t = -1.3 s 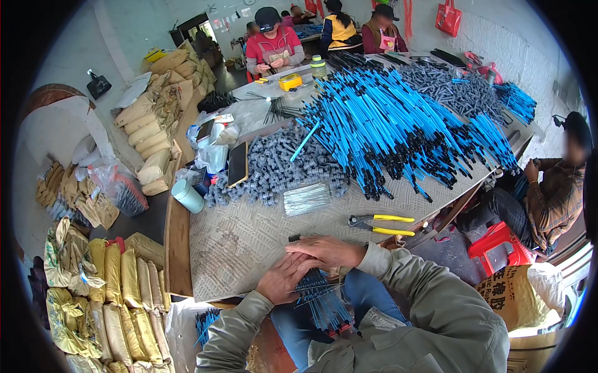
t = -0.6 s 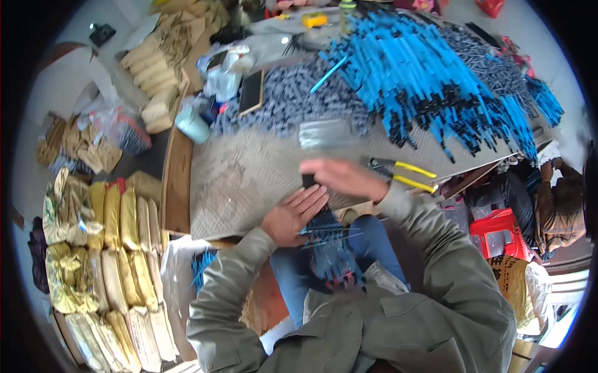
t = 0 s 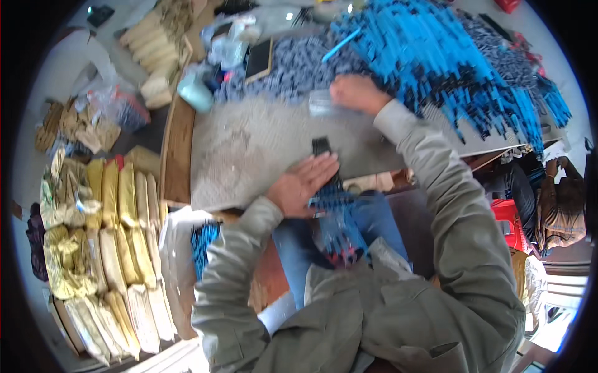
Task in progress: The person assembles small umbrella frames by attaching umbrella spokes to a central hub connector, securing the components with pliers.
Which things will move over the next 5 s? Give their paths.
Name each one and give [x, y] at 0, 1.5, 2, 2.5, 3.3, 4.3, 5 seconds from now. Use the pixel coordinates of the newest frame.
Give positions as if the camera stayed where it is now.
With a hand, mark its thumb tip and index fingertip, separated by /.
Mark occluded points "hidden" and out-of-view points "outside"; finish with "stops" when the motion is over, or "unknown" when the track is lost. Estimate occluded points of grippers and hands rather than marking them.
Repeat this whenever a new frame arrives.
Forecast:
right hand: [337, 100]/[337, 98] [345, 152]/[341, 150] [353, 145]/[345, 142] [354, 140]/[346, 138] [353, 142]/[345, 139] [338, 142]/[335, 141] [332, 137]/[333, 134]

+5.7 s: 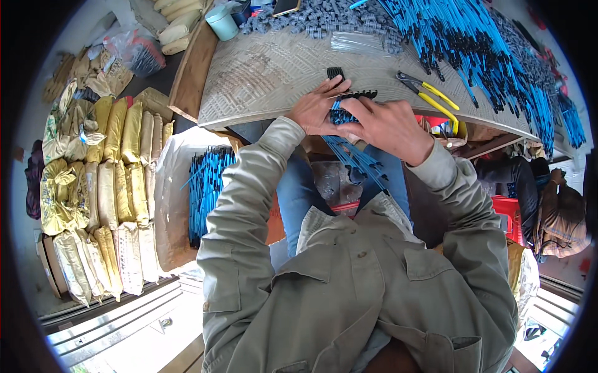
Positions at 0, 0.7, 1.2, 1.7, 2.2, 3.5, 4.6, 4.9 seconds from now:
bundle of blue and black umbrella spokes: [347, 131] [347, 133] [345, 132] [345, 134] [342, 134] [350, 129] [349, 116] [347, 117]
right hand: [346, 128]/[356, 110] [355, 125]/[350, 113] [348, 128]/[347, 115] [350, 128]/[344, 115] [351, 129]/[341, 110] [353, 129]/[342, 109] [357, 106]/[358, 86] [339, 109]/[333, 95]

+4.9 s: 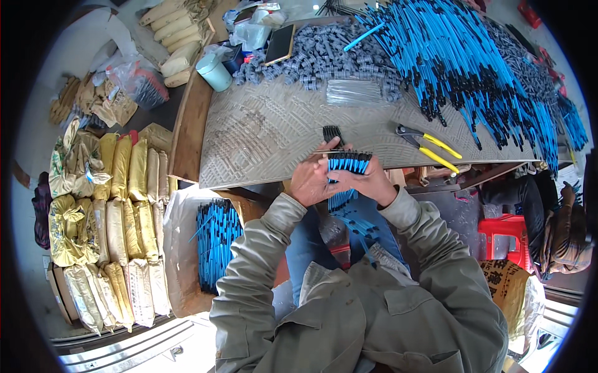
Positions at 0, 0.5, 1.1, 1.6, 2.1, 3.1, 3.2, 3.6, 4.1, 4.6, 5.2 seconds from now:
bundle of blue and black umbrella spokes: [345, 182] [387, 210] [384, 198] [387, 195] [389, 214] [378, 209] [378, 209] [375, 210] [377, 212] [378, 212] [382, 218]
gray plastic hub connector: hidden hidden hidden [290, 119] [349, 180] [334, 171] [334, 170] [340, 174] [345, 176] [353, 175] [355, 184]
left hand: [350, 185]/[351, 157] [393, 228]/[397, 221] [293, 95]/[289, 87] [299, 130]/[299, 114] [347, 187]/[347, 160] [319, 167]/[334, 156] [318, 168]/[333, 156] [324, 172]/[334, 162] [339, 181]/[336, 164] [353, 195]/[340, 165] [363, 200]/[348, 171]
right hand: [335, 178]/[328, 163] [381, 197]/[369, 185] [374, 194]/[363, 188] [392, 189]/[366, 193] [390, 210]/[363, 197] [381, 215]/[352, 188] [381, 215]/[352, 188] [369, 209]/[353, 197] [377, 216]/[355, 197] [364, 208]/[357, 204] [372, 215]/[367, 214]

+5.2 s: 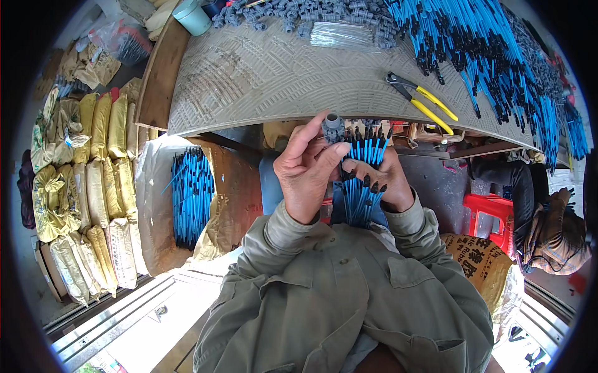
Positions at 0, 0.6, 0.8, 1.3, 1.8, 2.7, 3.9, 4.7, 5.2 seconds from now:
bundle of blue and black umbrella spokes: [363, 173] [353, 172] [358, 173] [351, 180] [358, 186] [348, 191] [375, 191] [353, 171] [357, 185]
gray plastic hub connector: [333, 129] [322, 131] [322, 134] [316, 144] [329, 156] [315, 166] [365, 156] [316, 139] [324, 145]
left hand: [341, 148]/[325, 114] [322, 143]/[318, 117] [320, 150]/[315, 124] [312, 158]/[311, 129] [318, 168]/[331, 141] [299, 173]/[321, 155] [359, 176]/[366, 134] [322, 158]/[318, 125] [330, 162]/[327, 132]
right hand: [351, 167]/[346, 165] [340, 162]/[337, 145] [340, 166]/[340, 127] [338, 173]/[332, 145] [352, 179]/[347, 151] [340, 182]/[331, 171] [356, 191]/[370, 171] [338, 165]/[338, 152] [337, 174]/[342, 149]

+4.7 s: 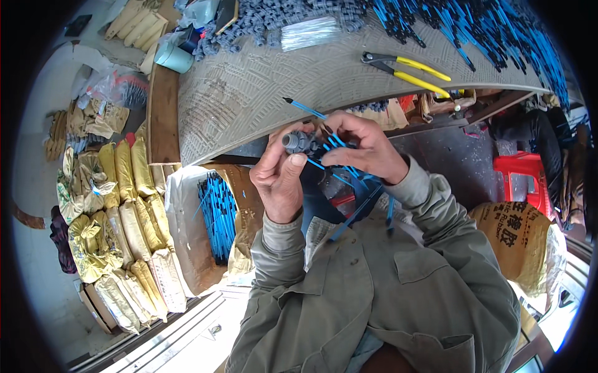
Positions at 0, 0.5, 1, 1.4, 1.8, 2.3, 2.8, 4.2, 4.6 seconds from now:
bundle of blue and black umbrella spokes: [342, 163] [347, 176] [326, 162] [329, 165] [319, 164] [321, 172] [331, 180] [266, 224] [267, 202]
yellow-handled pliers: [399, 68] [399, 68] [399, 68] [399, 68] [399, 68] [399, 68] [399, 68] [300, 165] [282, 148]
gray plastic hub connector: [297, 142] [306, 145] [287, 152] [284, 152] [282, 159] [280, 171] [296, 183] [252, 228] [259, 196]
left hand: [307, 158]/[296, 128] [316, 160]/[304, 133] [300, 161]/[293, 138] [288, 162]/[288, 139] [293, 165]/[290, 140] [285, 178]/[288, 150] [322, 176]/[307, 161] [275, 222]/[254, 214] [275, 191]/[256, 182]
right hand: [326, 160]/[324, 148] [326, 170]/[323, 145] [326, 171]/[324, 147] [328, 162]/[309, 142] [333, 167]/[312, 154] [328, 178]/[321, 168] [342, 185]/[335, 178] [319, 144]/[300, 135] [299, 116]/[274, 131]

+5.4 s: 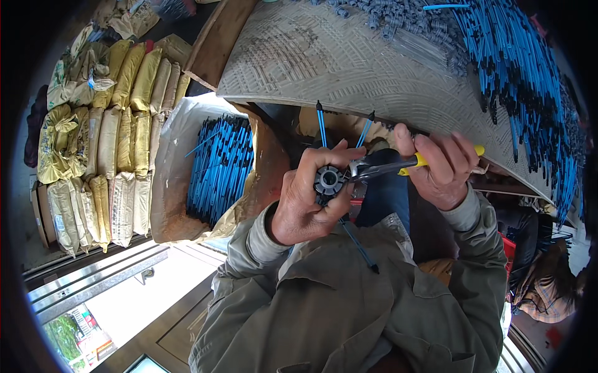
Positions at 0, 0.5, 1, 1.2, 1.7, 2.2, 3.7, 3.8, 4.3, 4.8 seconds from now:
bundle of blue and black umbrella spokes: [336, 186] [346, 211] [347, 213] [348, 211] [348, 208] [348, 204] [371, 210] [364, 204] [304, 231] [327, 243]
yellow-handled pliers: [411, 163] [413, 216] [408, 236] [407, 233] [401, 228] [401, 199] [406, 168] [401, 162] [447, 158] [316, 158]
gray plastic hub connector: [329, 180] [335, 208] [330, 215] [330, 214] [334, 208] [336, 203] [412, 215] [405, 203] [257, 244] [302, 250]
left hand: [347, 181]/[342, 163] [353, 220]/[362, 186] [359, 265]/[366, 199] [350, 266]/[369, 205] [358, 258]/[372, 202] [369, 237]/[366, 186] [267, 220]/[279, 168] [314, 260]/[300, 183] [318, 242]/[299, 198] [345, 234]/[337, 210]
right hand: [403, 134]/[410, 136] [431, 246]/[425, 212] [412, 245]/[420, 199] [434, 263]/[404, 229] [429, 243]/[413, 220] [427, 198]/[416, 182] [390, 193]/[378, 188] [386, 187]/[374, 182] [413, 154]/[412, 142] [305, 176]/[307, 167]

